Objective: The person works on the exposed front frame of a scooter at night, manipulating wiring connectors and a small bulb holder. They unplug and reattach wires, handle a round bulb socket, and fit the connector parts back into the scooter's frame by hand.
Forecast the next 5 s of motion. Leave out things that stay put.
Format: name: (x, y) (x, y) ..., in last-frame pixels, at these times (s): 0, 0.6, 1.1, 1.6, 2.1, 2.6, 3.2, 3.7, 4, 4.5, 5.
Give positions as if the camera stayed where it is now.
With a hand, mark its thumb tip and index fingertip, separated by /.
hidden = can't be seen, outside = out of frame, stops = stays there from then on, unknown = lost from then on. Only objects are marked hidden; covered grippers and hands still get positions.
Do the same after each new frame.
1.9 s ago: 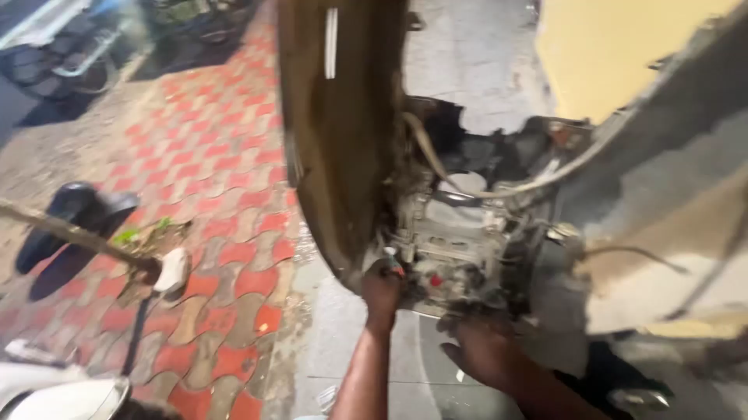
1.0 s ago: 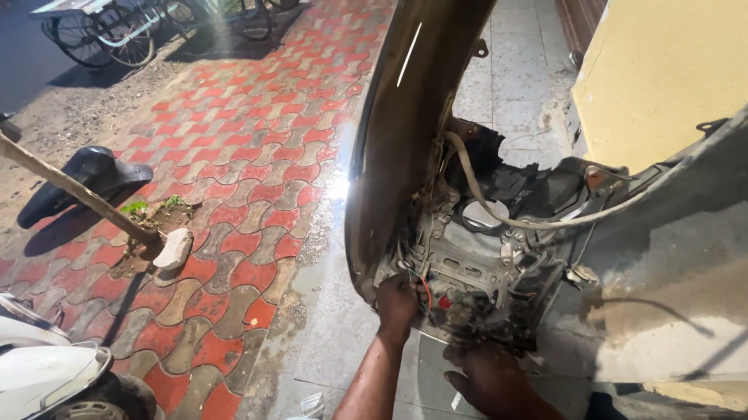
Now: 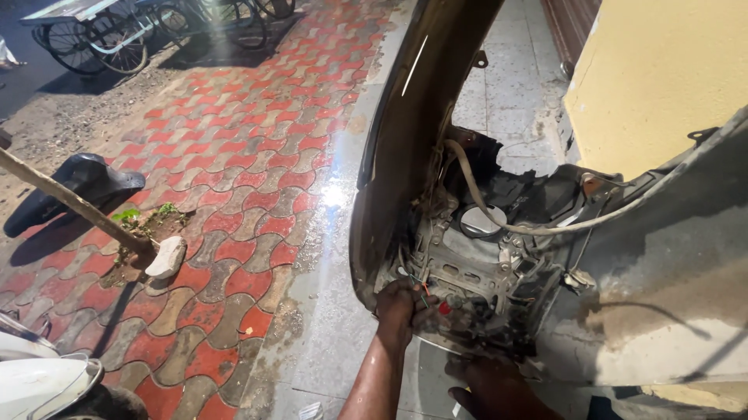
dark cloth rag: (602, 408) (602, 408) (602, 408) outside outside (472, 408) (466, 355) (533, 407) (474, 377) (543, 398) outside
left hand: (407, 294)/(417, 284) (416, 280)/(420, 285) (422, 281)/(425, 286) (416, 295)/(413, 285) (430, 343)/(436, 332) (464, 365)/(486, 368) (461, 349)/(457, 340) outside/(548, 388) (475, 373)/(466, 379) (532, 403)/(527, 396) (465, 333)/(455, 322)
right hand: (455, 399)/(450, 373) (457, 405)/(455, 382) (492, 360)/(491, 336) outside outside outside/(472, 412) outside/(478, 419) (521, 385)/(530, 356) (484, 414)/(489, 383) (539, 404)/(522, 405) outside/(501, 419)

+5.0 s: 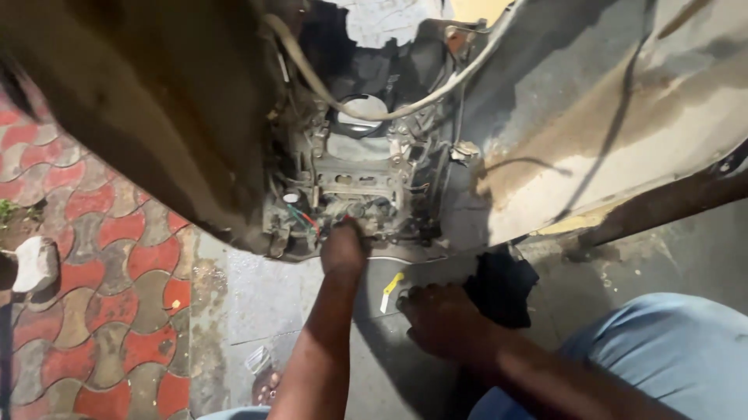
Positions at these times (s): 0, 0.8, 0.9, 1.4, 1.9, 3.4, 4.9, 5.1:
left hand: (367, 243)/(356, 236) (366, 242)/(358, 238) (363, 243)/(363, 242) (337, 302)/(345, 290) (218, 311)/(200, 286) outside/(321, 358) (248, 307)/(237, 295) (273, 322)/(259, 305)
right hand: (413, 332)/(408, 313) (422, 333)/(410, 319) (420, 333)/(412, 323) (420, 350)/(397, 325) (418, 346)/(395, 322) (357, 231)/(338, 214) (522, 274)/(505, 236) (493, 289)/(476, 255)

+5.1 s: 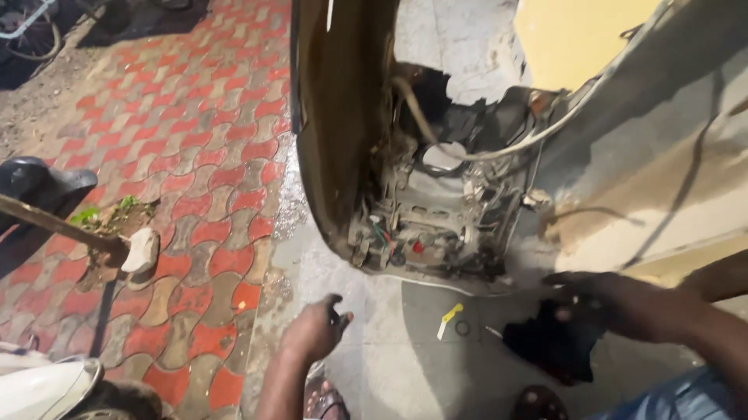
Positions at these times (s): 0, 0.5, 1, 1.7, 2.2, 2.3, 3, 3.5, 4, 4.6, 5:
bulb socket with orange and green wires: (397, 258) (397, 258) (397, 258) (375, 251) (388, 264) stops
left hand: (349, 316)/(336, 300) (374, 322)/(365, 294) (384, 258)/(374, 238) (374, 237)/(371, 237) (399, 296)/(404, 290) (401, 329)/(402, 315) (363, 323)/(362, 300) (439, 242)/(443, 229) (429, 247)/(428, 236) (430, 256)/(433, 234) (432, 259)/(431, 241)
right hand: (558, 321)/(542, 290) (521, 319)/(511, 284) (522, 306)/(511, 273) (510, 312)/(504, 277) (522, 306)/(502, 264) (528, 308)/(506, 266) (525, 328)/(501, 279) (506, 242)/(506, 214) (477, 235)/(490, 240) (483, 255)/(486, 251) (479, 254)/(476, 248)

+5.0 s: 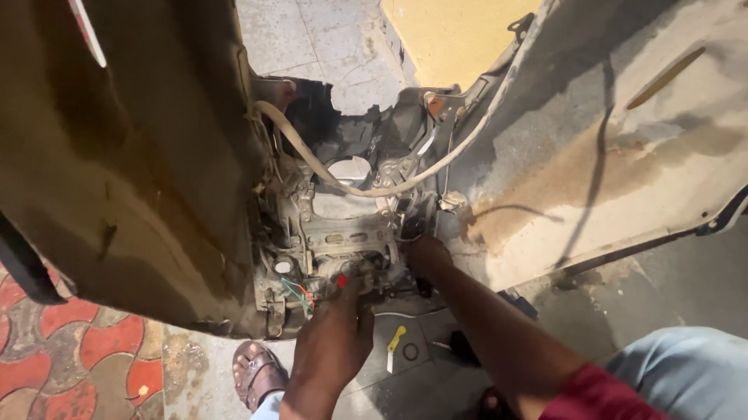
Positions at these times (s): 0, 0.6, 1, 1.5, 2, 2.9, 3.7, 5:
dark cloth rag: (470, 348) (470, 348) (470, 348) (470, 348) (470, 348) (470, 348) (504, 323) (418, 377)
amber indicator bulb: hidden hidden (427, 270) (384, 265) (398, 277) (398, 343) (401, 403) hidden
round bulb holder: (421, 274) (423, 264) (430, 255) (399, 256) (403, 271) (440, 288) hidden hidden
left hand: (365, 312)/(359, 287) (396, 340)/(387, 317) (395, 333)/(387, 306) (402, 295)/(377, 267) (403, 286)/(392, 265) (418, 354)/(381, 319) outside/(369, 376) (417, 361)/(405, 355)
right hand: (410, 260)/(406, 254) (412, 243)/(422, 235) (426, 246)/(427, 244) (397, 244)/(405, 258) (397, 255)/(401, 265) (439, 282)/(440, 300) (462, 335)/(475, 302) (437, 338)/(437, 332)

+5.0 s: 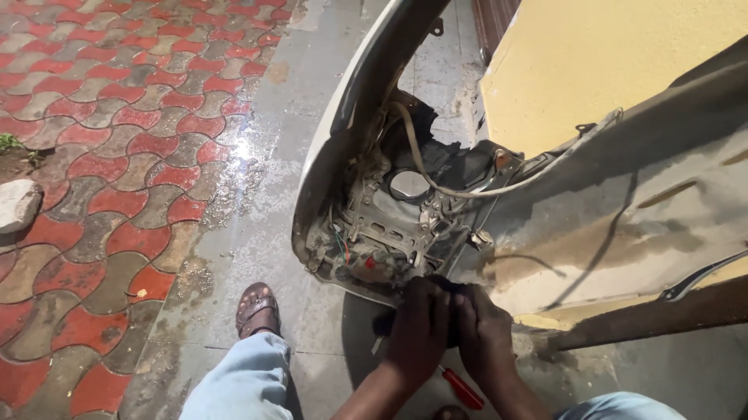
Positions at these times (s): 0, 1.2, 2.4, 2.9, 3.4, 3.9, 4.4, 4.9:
dark cloth rag: (446, 306) (504, 326) (446, 293) (465, 283) (494, 269) (498, 294) (549, 289) (549, 413)
amber indicator bulb: hidden (460, 297) hidden hidden hidden hidden (464, 278) (471, 268)
right hand: (461, 295)/(457, 298) (507, 312)/(507, 292) (462, 296)/(452, 293) unknown

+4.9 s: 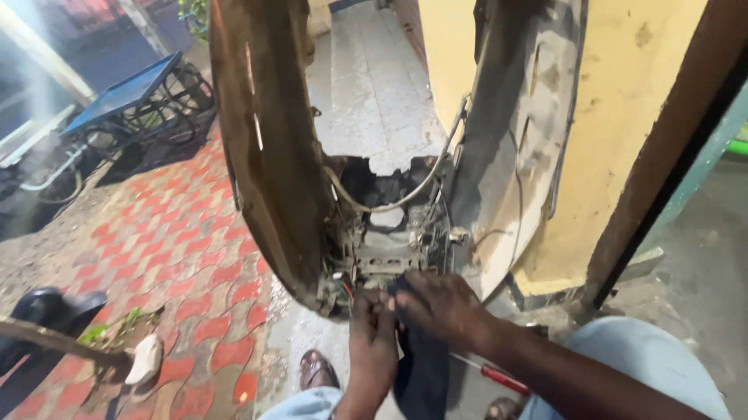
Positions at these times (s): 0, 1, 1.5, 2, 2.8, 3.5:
dark cloth rag: (421, 350) (452, 288) (457, 289) (449, 294) (407, 304) (490, 325)
amber indicator bulb: (383, 271) (360, 248) (349, 256) (357, 254) (362, 261) (367, 269)
left hand: (390, 308)/(391, 307) (359, 263)/(344, 266) (353, 265)/(356, 257) (347, 258)/(352, 256) (387, 280)/(397, 275) (359, 266)/(374, 263)
right hand: (406, 311)/(409, 283) (445, 222)/(438, 243) (451, 295)/(460, 294) (436, 270)/(432, 245) (403, 266)/(397, 269) (468, 316)/(470, 302)

